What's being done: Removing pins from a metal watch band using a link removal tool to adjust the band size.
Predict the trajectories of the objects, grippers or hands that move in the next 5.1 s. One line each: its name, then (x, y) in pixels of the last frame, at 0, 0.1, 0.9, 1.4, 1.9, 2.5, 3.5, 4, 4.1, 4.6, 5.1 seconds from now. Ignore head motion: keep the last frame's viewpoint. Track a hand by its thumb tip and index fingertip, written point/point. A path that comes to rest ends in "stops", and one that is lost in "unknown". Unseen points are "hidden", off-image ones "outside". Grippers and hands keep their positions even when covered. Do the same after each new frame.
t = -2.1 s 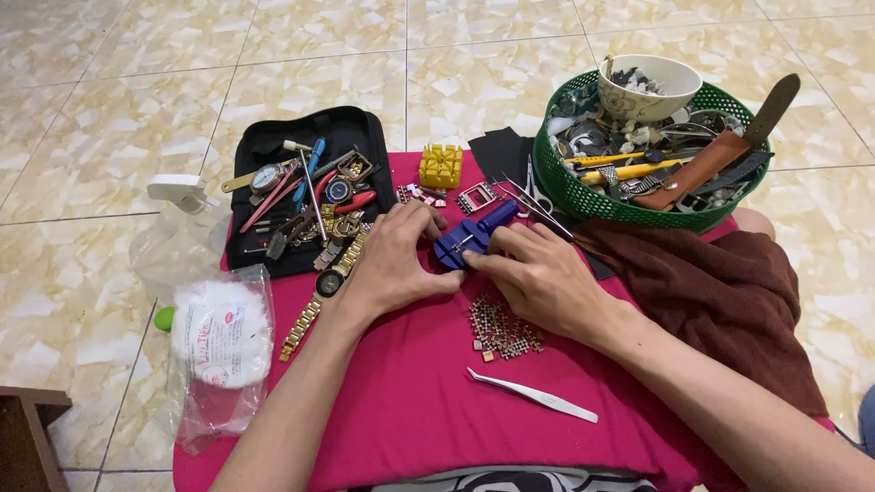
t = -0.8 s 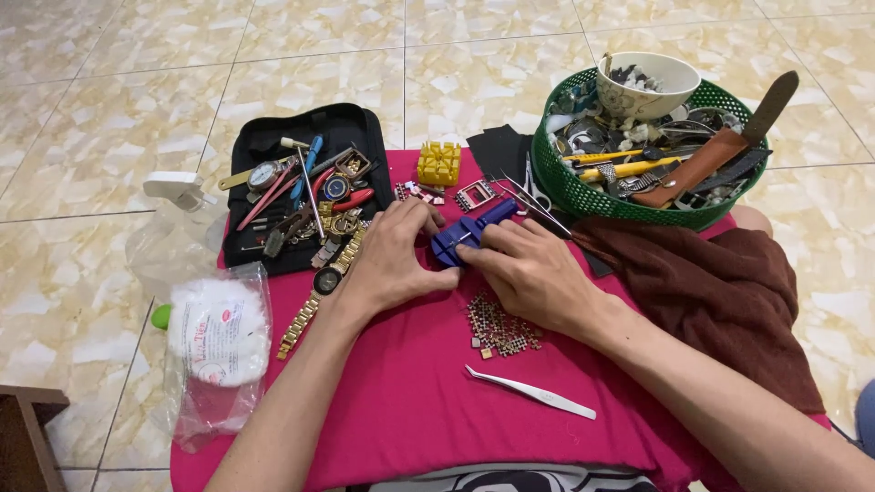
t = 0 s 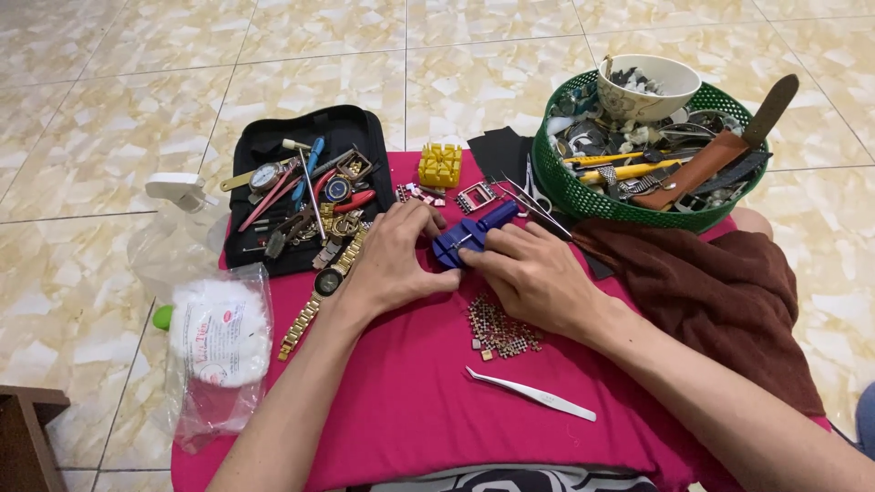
right hand: (478, 262)/(465, 262) (477, 255)/(464, 256) (478, 259)/(465, 259) (483, 259)/(462, 259) (483, 262)/(460, 261) (487, 258)/(456, 250) (489, 265)/(460, 255) (483, 264)/(457, 254) (484, 265)/(460, 256) (484, 263)/(454, 248) (485, 266)/(459, 256)

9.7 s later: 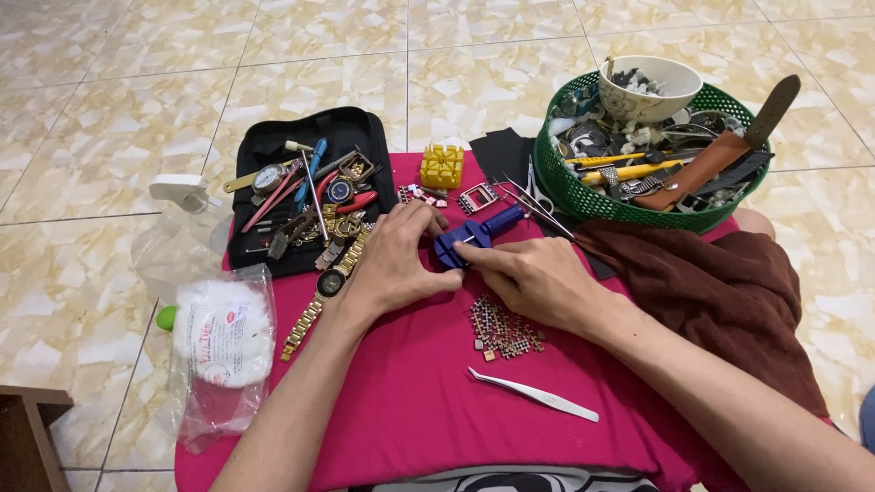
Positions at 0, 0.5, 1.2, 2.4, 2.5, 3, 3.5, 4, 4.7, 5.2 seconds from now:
right hand: (486, 266)/(458, 252) (489, 267)/(458, 251) (488, 247)/(470, 234) (490, 263)/(468, 253) (483, 260)/(458, 251) (484, 265)/(461, 253) (484, 264)/(463, 251) (490, 268)/(468, 255) (480, 256)/(463, 249) (487, 269)/(467, 259)

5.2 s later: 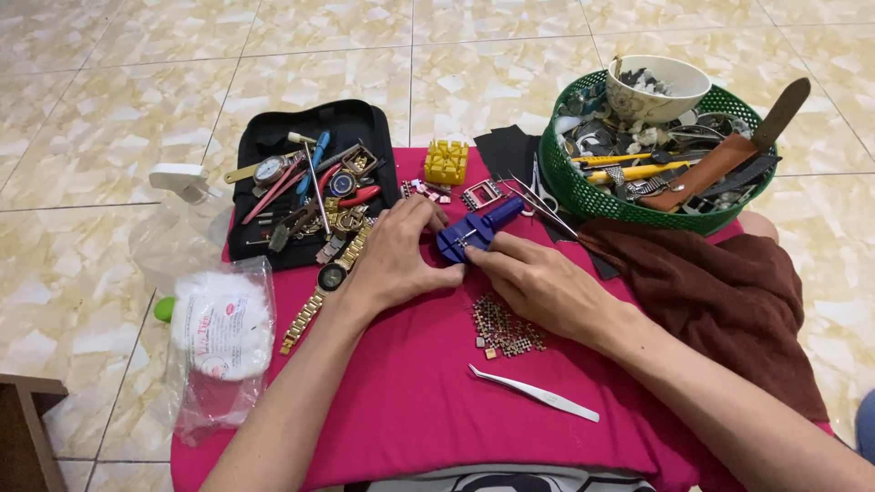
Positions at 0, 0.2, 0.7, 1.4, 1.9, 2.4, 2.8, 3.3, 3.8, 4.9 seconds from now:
short metal watch band segment: (465, 247) (465, 248) (466, 250) (454, 253) (453, 250) (453, 251) (454, 249) (451, 246) (452, 242) (450, 237)
left hand: (467, 274)/(439, 238) (467, 274)/(438, 240) (465, 273)/(438, 237) (451, 274)/(441, 229) (460, 267)/(450, 227) (459, 267)/(450, 228) (461, 267)/(452, 227) (458, 264)/(449, 230) (455, 254)/(451, 230) (454, 253)/(455, 226)
right hand: (491, 268)/(470, 257) (486, 261)/(460, 251) (499, 264)/(475, 261) (499, 247)/(490, 216) (496, 250)/(489, 226) (497, 248)/(490, 228) (497, 247)/(493, 231) (501, 251)/(492, 228) (494, 252)/(489, 234) (489, 258)/(486, 230)

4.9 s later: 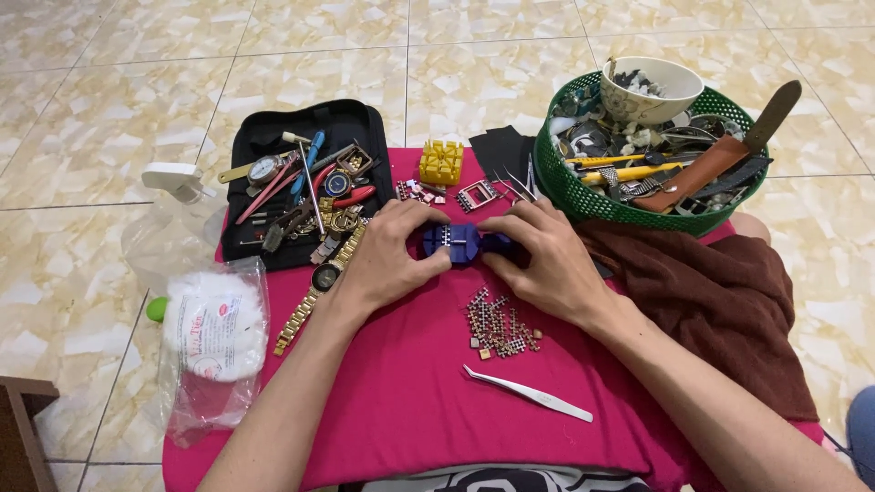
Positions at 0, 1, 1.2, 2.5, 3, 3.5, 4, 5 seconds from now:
right hand: (485, 258)/(481, 229) (489, 253)/(482, 236) (488, 254)/(484, 237) (486, 253)/(488, 236) (486, 256)/(487, 236) (482, 255)/(485, 237) (480, 255)/(490, 241) (483, 255)/(496, 243)

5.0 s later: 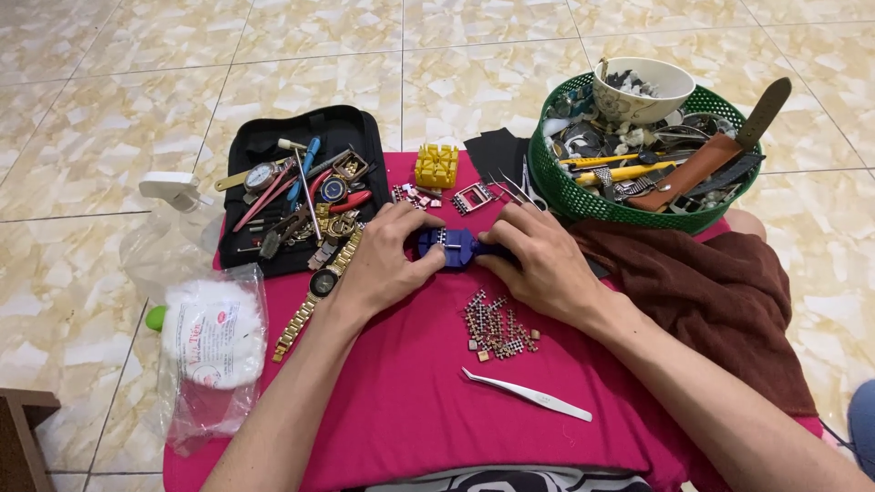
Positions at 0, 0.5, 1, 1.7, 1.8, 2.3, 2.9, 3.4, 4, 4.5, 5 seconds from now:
blue link removal tool: (457, 247) (457, 248) (457, 248) (454, 244) (454, 243) (454, 242) (445, 247) (439, 238) (455, 255) stops
short metal watch band segment: (442, 239) (442, 240) (440, 240) (439, 236) (438, 235) (440, 231) (451, 230) (446, 219) (453, 236) stops
left hand: (441, 248)/(443, 229) (442, 248)/(444, 232) (441, 250)/(444, 231) (459, 275)/(444, 224) (460, 276)/(445, 225) (464, 272)/(451, 215) (440, 238)/(445, 196) (432, 224)/(443, 184) (440, 243)/(440, 210) (447, 240)/(457, 204) (445, 239)/(448, 211)
right hand: (479, 257)/(491, 245) (481, 259)/(494, 249) (477, 257)/(486, 242) (478, 254)/(480, 232) (477, 252)/(479, 233) (479, 246)/(479, 229) (491, 239)/(482, 222) (506, 228)/(500, 218) (476, 222)/(480, 212) (473, 229)/(478, 219) (472, 233)/(479, 219)

